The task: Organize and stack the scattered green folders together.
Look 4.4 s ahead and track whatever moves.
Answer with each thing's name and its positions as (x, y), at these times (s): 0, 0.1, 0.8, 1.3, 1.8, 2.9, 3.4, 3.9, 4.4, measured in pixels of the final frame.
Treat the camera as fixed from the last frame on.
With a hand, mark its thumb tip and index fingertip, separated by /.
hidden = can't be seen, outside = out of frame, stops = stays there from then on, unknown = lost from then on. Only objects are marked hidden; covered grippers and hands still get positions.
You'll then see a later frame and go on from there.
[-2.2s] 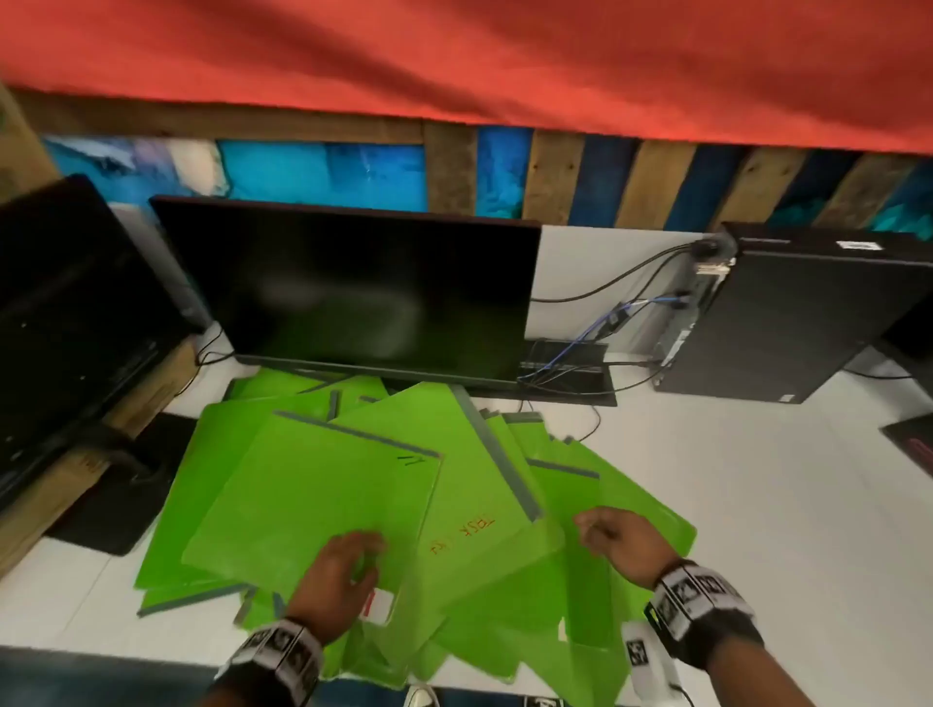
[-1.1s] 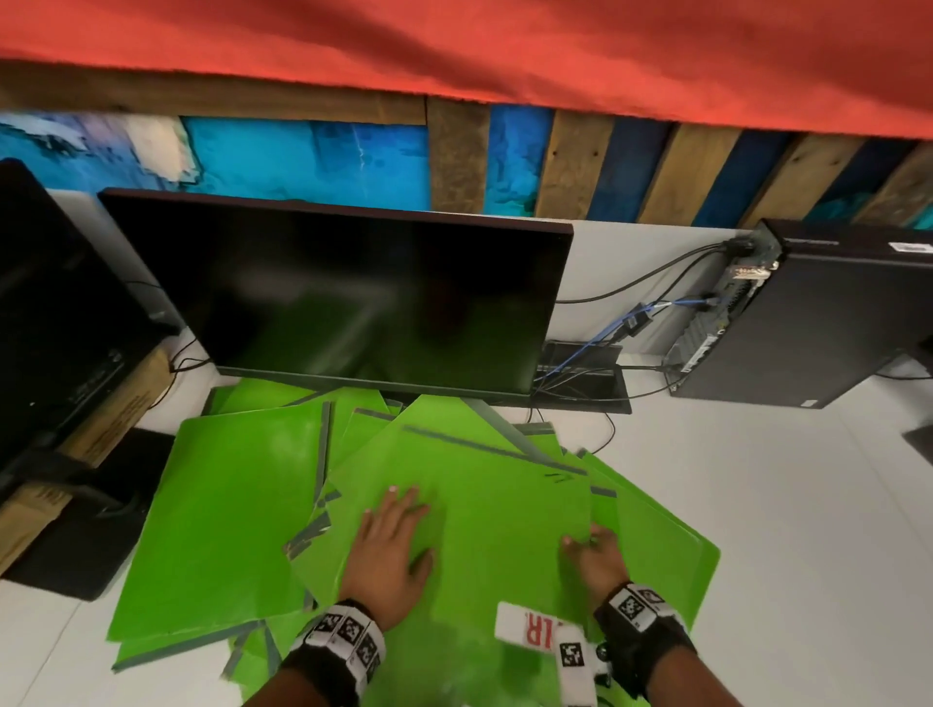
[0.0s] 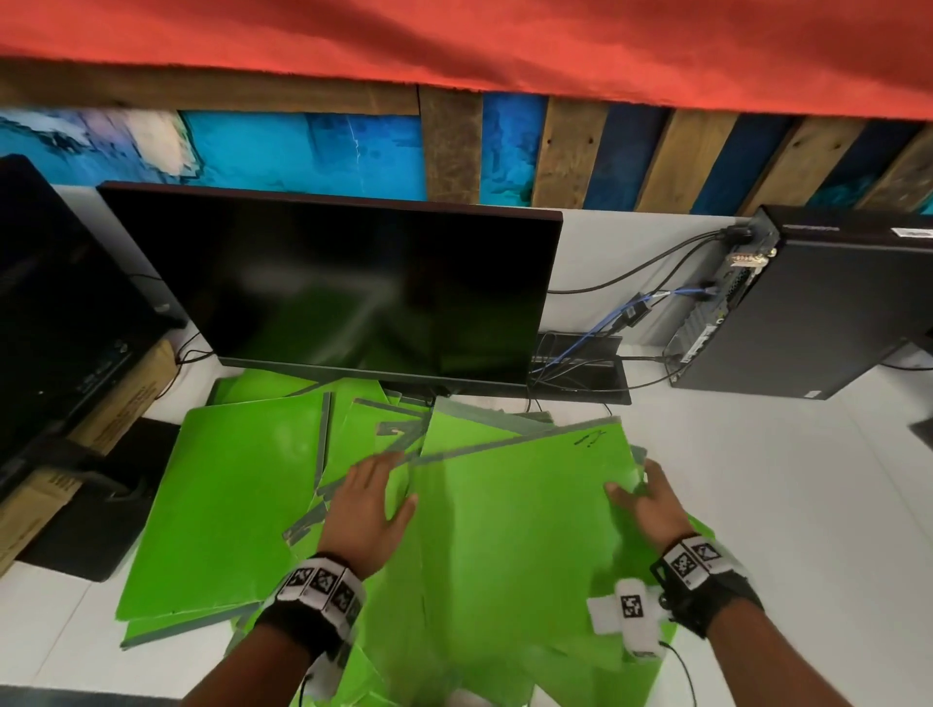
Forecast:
green folder labeled H.R.: (525, 554) (529, 560) (418, 531) (315, 561) (360, 558) (455, 438) hidden hidden hidden
stack of green folders: hidden hidden hidden (470, 542) (527, 579) (507, 547) (505, 549) (534, 547) (577, 543)
green folder labeled I.T: hidden hidden hidden hidden (366, 539) (366, 539) (366, 539) (366, 539) (422, 540)
left hand: (419, 496)/(402, 456) (458, 481)/(433, 425) (379, 496)/(358, 499) (253, 530)/(222, 534) (306, 517)/(285, 517) (444, 494)/(447, 477) (444, 522)/(432, 488) (476, 516)/(448, 503) (435, 486)/(403, 440)
right hand: (606, 486)/(622, 465) (599, 483)/(607, 447) (466, 458)/(494, 438) (510, 493)/(549, 472) (591, 538)/(625, 544) (581, 450)/(575, 407) (582, 483)/(627, 468) (611, 490)/(613, 498) (633, 549)/(642, 534)

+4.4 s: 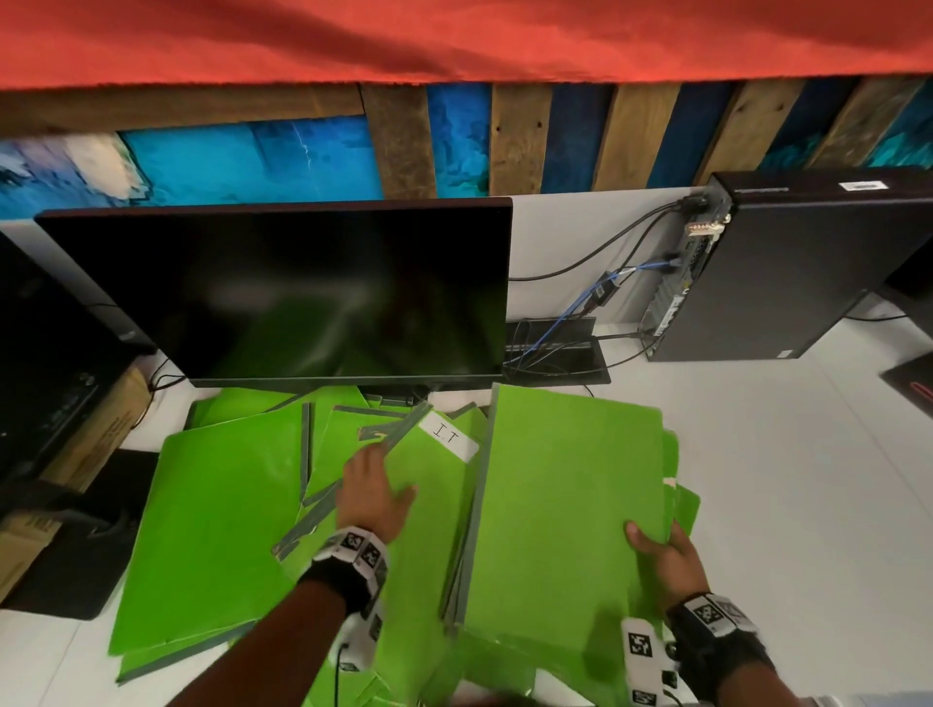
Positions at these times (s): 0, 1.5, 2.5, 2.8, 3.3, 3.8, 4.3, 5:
stack of green folders: (566, 525) (632, 550) (658, 576) (630, 567) (633, 570) (652, 571) stops
green folder labeled I.T: (408, 539) (456, 547) (629, 519) (647, 547) (653, 550) (671, 557) (663, 559) (663, 562)
green folder labeled SECURITY: hidden hidden hidden (428, 488) (467, 500) (458, 529) (413, 523) (368, 474)
left hand: (421, 484)/(384, 442) (428, 511)/(405, 446) (560, 456)/(548, 418) (574, 502)/(555, 458) (457, 478)/(434, 407) (437, 485)/(424, 436) (365, 482)/(356, 434) (315, 441)/(322, 407)
right hand: (618, 524)/(628, 508) (696, 559)/(702, 556) (712, 559)/(706, 557) (708, 539)/(697, 552) (710, 547)/(709, 553) (732, 560)/(729, 564) (727, 554)/(726, 559) (723, 555)/(726, 562)

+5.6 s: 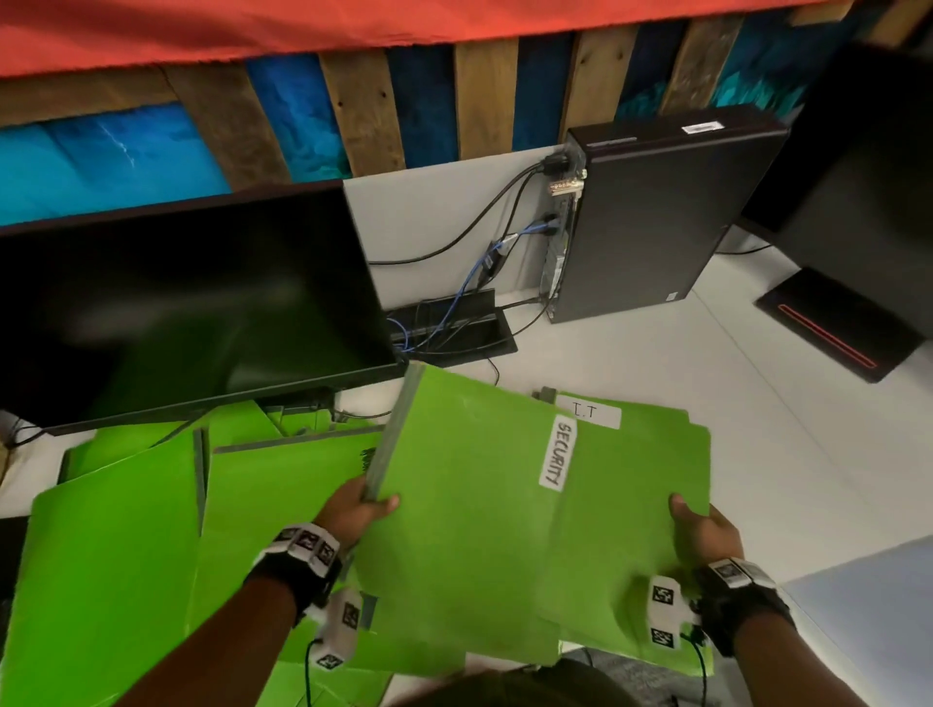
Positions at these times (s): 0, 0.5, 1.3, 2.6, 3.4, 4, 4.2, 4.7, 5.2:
stack of green folders: (620, 532) (607, 521) (578, 517) (567, 523) (549, 508) (545, 501) (548, 504) (542, 503) (554, 528)
green folder labeled I.T: (627, 518) (615, 456) (577, 510) hidden hidden hidden hidden hidden hidden
green folder labeled SECURITY: (459, 510) (479, 505) (280, 500) (570, 515) (550, 501) (546, 493) (549, 496) (543, 495) (559, 520)
green folders, one with black lettering: (277, 525) (277, 525) (277, 525) (277, 525) (277, 525) (317, 537) (324, 526) (316, 525) (372, 427)
left hand: (401, 501)/(390, 502) (407, 482)/(391, 470) (195, 498)/(170, 423) (470, 483)/(454, 445) (446, 495)/(408, 484) (300, 473)/(306, 426) (311, 472)/(325, 422) (300, 477)/(297, 437) (303, 413)/(303, 363)
right hand: (673, 497)/(677, 505) (640, 487)/(645, 493) (638, 489)/(648, 496) (628, 487)/(635, 492) (606, 476)/(612, 476) (599, 475)/(604, 486) stops

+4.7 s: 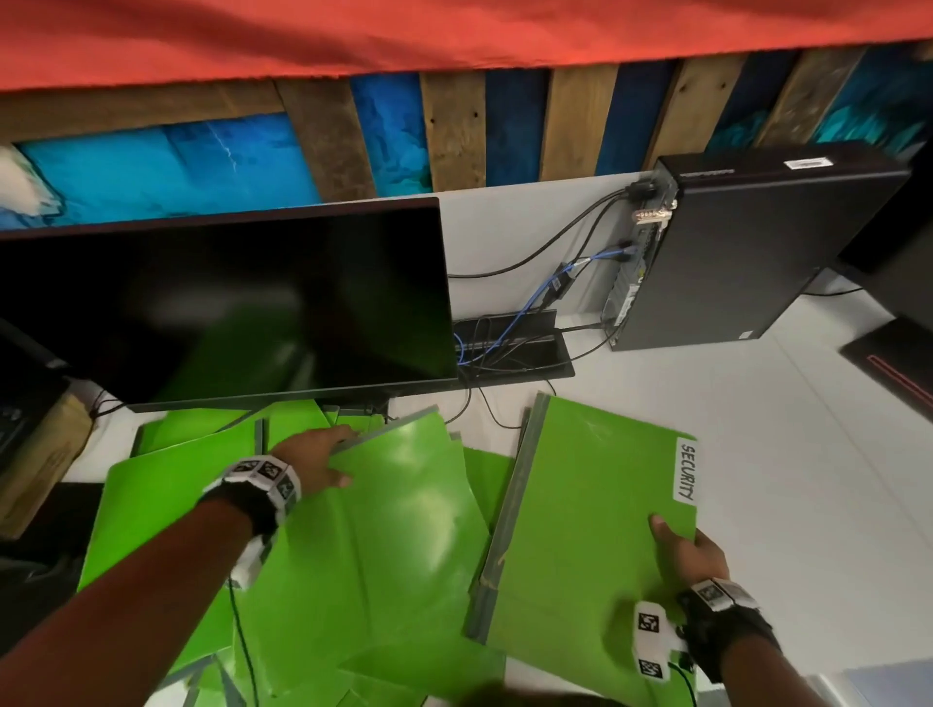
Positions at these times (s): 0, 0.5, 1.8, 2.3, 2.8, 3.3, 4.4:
stack of green folders: (590, 539) (603, 568) (599, 555) (577, 554) (536, 553) (533, 554) (543, 572)
green folder labeled SECURITY: (595, 532) (610, 560) (679, 459) (659, 448) (597, 433) (596, 438) (600, 445)
green folders, one with black lettering: (379, 539) (464, 445) (599, 558) (577, 557) (532, 555) (529, 554) (542, 576)
green folder with black scribble: hidden (404, 637) (436, 567) (295, 548) (187, 610) (196, 640) (379, 455)
bright green folder with grey spine: (153, 510) (153, 510) (153, 510) (153, 510) (153, 510) (153, 510) (435, 425)
left hand: (353, 481)/(353, 441) (371, 422)/(377, 373) (407, 523)/(371, 507) (242, 488)/(212, 465) (211, 528)/(242, 484) (203, 576)/(273, 520) (303, 455)/(295, 395)
right hand: (653, 517)/(662, 524) (653, 519)/(660, 528) (665, 517)/(671, 534) (649, 514)/(650, 534) (594, 500)/(597, 526) (592, 508)/(599, 524) (602, 514)/(603, 532)

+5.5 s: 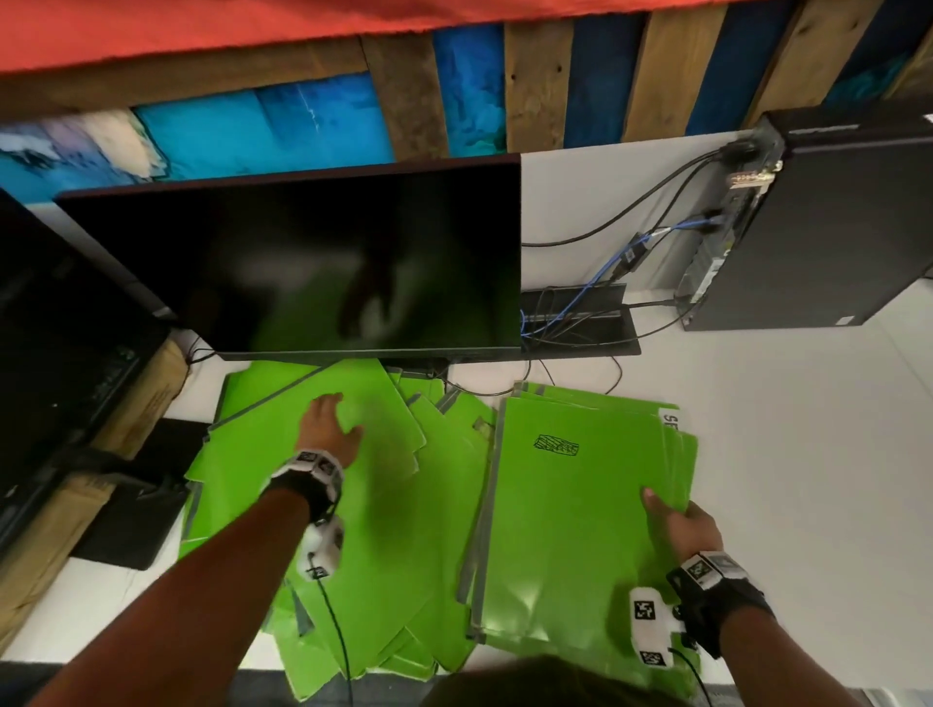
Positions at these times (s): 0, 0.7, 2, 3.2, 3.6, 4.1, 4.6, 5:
stack of green folders: (583, 528) (589, 522) (611, 541) (594, 518) (605, 524) (602, 524) (638, 555) (624, 543)
green folder with black scribble: (576, 525) (583, 518) (618, 533) hidden hidden hidden hidden hidden
pair of plain green folders: (335, 466) (351, 491) (494, 455) (590, 511) (601, 517) (602, 519) (646, 548) hidden
green folders with torn label: (423, 539) (423, 539) (423, 539) (401, 530) (409, 527) (379, 509) (533, 456) (558, 504)
left hand: (361, 430)/(337, 399) (330, 468)/(300, 412) (429, 413)/(429, 390) (386, 495)/(349, 456) (392, 480)/(375, 441) (327, 475)/(321, 450) (463, 420)/(453, 377) (511, 447)/(488, 418)
right hand: (645, 489)/(657, 504) (641, 484)/(657, 502) (662, 489)/(659, 509) (672, 478)/(676, 510) (684, 487)/(688, 509) (678, 487)/(684, 505) stops

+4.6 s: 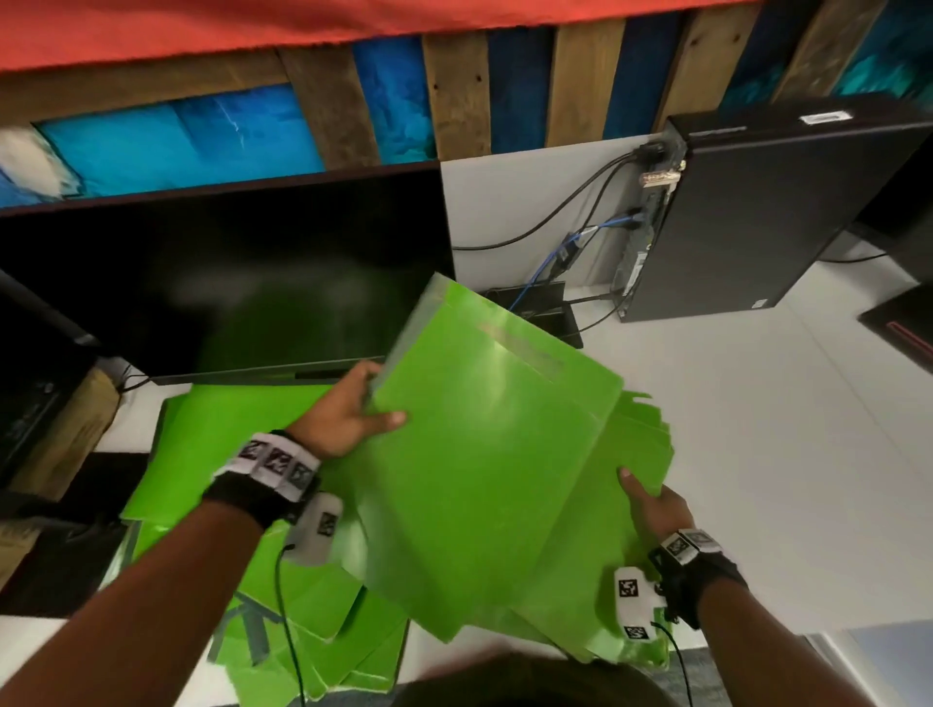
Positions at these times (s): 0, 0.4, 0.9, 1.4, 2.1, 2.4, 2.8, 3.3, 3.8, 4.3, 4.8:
stack of green folders: (590, 539) (577, 529) (564, 518) (566, 513) (546, 500) (549, 500) (550, 496) (552, 496) (545, 497) (578, 537) (553, 503)
green folders with torn label: (474, 452) (505, 500) (514, 484) (563, 510) (550, 498) (557, 498) (561, 498) (561, 497) (551, 496) hidden hidden
bunch of plain green folders: (219, 437) (219, 437) (219, 437) (219, 437) (271, 477) (275, 470) (308, 453) (309, 476) (290, 499) (498, 439) (564, 494)
left hand: (407, 424)/(396, 382) (462, 447)/(440, 421) (456, 421)/(450, 401) (506, 455)/(483, 417) (325, 485)/(312, 464) (305, 462)/(277, 413) (327, 448)/(326, 375) (318, 471)/(307, 402) (283, 460)/(296, 430) (445, 409)/(426, 370) (512, 446)/(480, 398)
right hand: (622, 468)/(626, 486) (624, 470)/(628, 483) (627, 469)/(629, 485) (661, 457)/(638, 501) (605, 441)/(615, 483) (604, 440)/(615, 479) (605, 443)/(615, 481) (604, 445)/(619, 479) (605, 443)/(616, 481) (620, 444)/(620, 483) (612, 455)/(614, 482)

